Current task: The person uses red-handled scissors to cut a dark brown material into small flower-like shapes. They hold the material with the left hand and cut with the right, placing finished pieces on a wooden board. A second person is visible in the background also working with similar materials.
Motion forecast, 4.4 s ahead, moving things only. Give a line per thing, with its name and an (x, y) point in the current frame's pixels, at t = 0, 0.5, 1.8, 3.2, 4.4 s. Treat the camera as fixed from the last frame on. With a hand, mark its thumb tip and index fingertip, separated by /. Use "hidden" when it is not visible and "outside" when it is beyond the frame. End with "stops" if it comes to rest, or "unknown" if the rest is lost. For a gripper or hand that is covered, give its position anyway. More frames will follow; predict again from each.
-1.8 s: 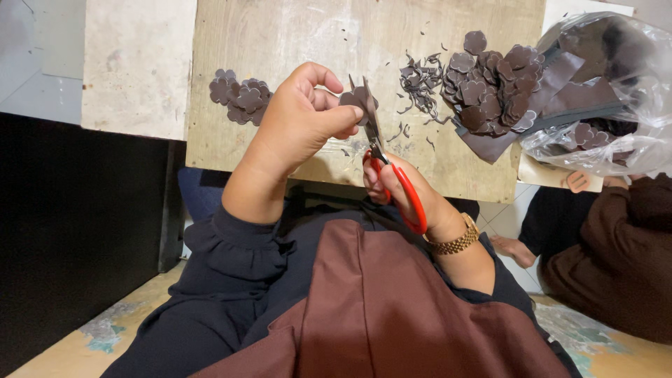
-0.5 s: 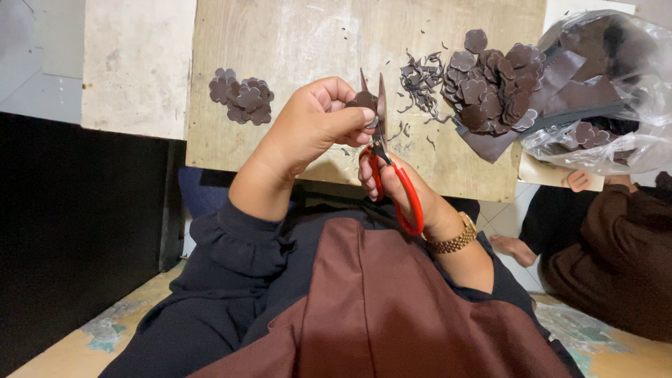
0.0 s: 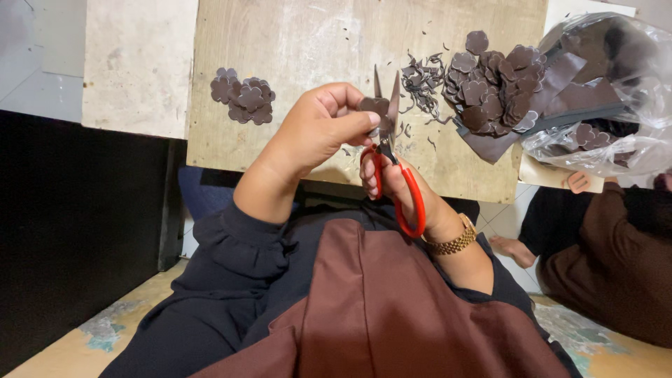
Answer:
red-handled scissors: (387, 152) (387, 153) (391, 148) (422, 129) (394, 146)
dark brown flower cutout: (375, 112) (371, 113) (378, 114) (370, 109) (368, 96)
left hand: (372, 117)/(370, 116) (370, 112)/(373, 117) (379, 114)/(379, 119) (331, 72)/(380, 91) (368, 98)/(366, 107)
right hand: (393, 166)/(367, 171) (393, 167)/(371, 179) (397, 161)/(375, 173) (416, 129)/(403, 146) (395, 163)/(369, 168)

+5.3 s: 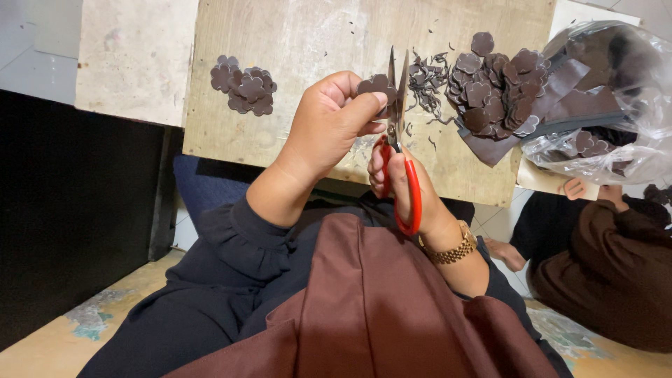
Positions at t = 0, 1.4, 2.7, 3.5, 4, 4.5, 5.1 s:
red-handled scissors: (396, 144) (387, 150) stops
dark brown flower cutout: (377, 94) (364, 92) (372, 93) (371, 100) (367, 102) (368, 104) (376, 110)
left hand: (378, 94)/(374, 103) (366, 90)/(365, 98) (374, 95)/(375, 102) (369, 106)/(360, 117) (367, 107)/(362, 117) (369, 110)/(366, 119) (375, 114)/(373, 114)
right hand: (397, 153)/(376, 167) (391, 164)/(377, 180) (397, 161)/(381, 176) (391, 163)/(372, 176) stops

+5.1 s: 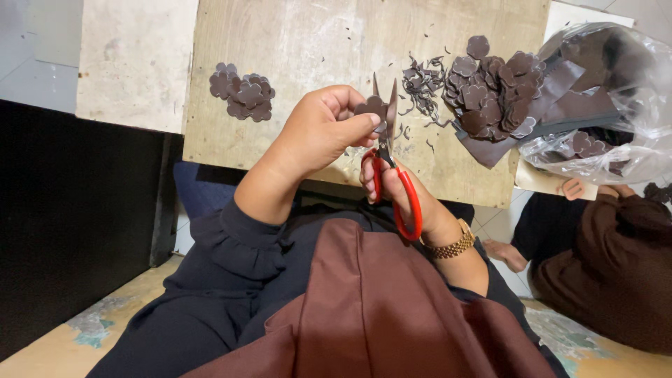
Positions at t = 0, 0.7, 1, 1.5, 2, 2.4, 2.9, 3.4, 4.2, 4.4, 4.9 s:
dark brown flower cutout: (373, 114) (383, 122) (377, 120) (371, 119) (374, 116) (380, 120) (380, 122) (378, 117) (364, 121) stops
left hand: (373, 118)/(370, 119) (381, 123)/(383, 126) (374, 119)/(381, 123) (371, 117)/(372, 123) (374, 114)/(372, 122) (379, 122)/(379, 128) (380, 119)/(385, 124) (379, 116)/(379, 120) (367, 112)/(368, 120) stops
right hand: (391, 170)/(366, 179) (402, 170)/(372, 180) (398, 175)/(368, 180) (393, 173)/(368, 182) (395, 169)/(377, 179) (397, 167)/(377, 178) (396, 165)/(379, 176) (393, 160)/(380, 174) (388, 168)/(371, 180) (388, 168)/(372, 179) (386, 166)/(381, 184)

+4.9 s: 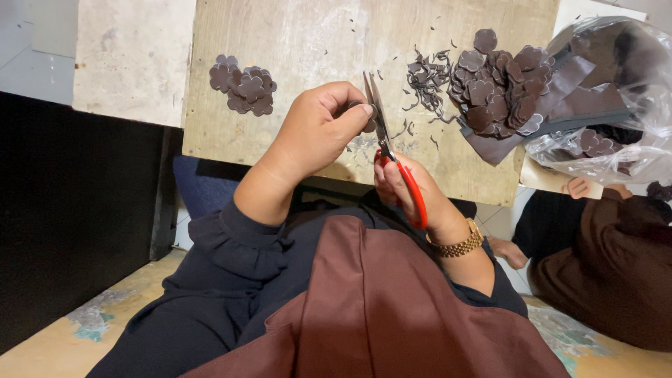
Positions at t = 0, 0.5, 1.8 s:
red-handled scissors: (386, 150) (427, 134) (465, 136)
dark brown flower cutout: (364, 117) (303, 100) (269, 89)
left hand: (368, 108)/(370, 115) (312, 100)/(300, 82) (394, 166)/(362, 92)
right hand: (390, 163)/(384, 180) (404, 147)/(409, 152) (437, 132)/(445, 138)

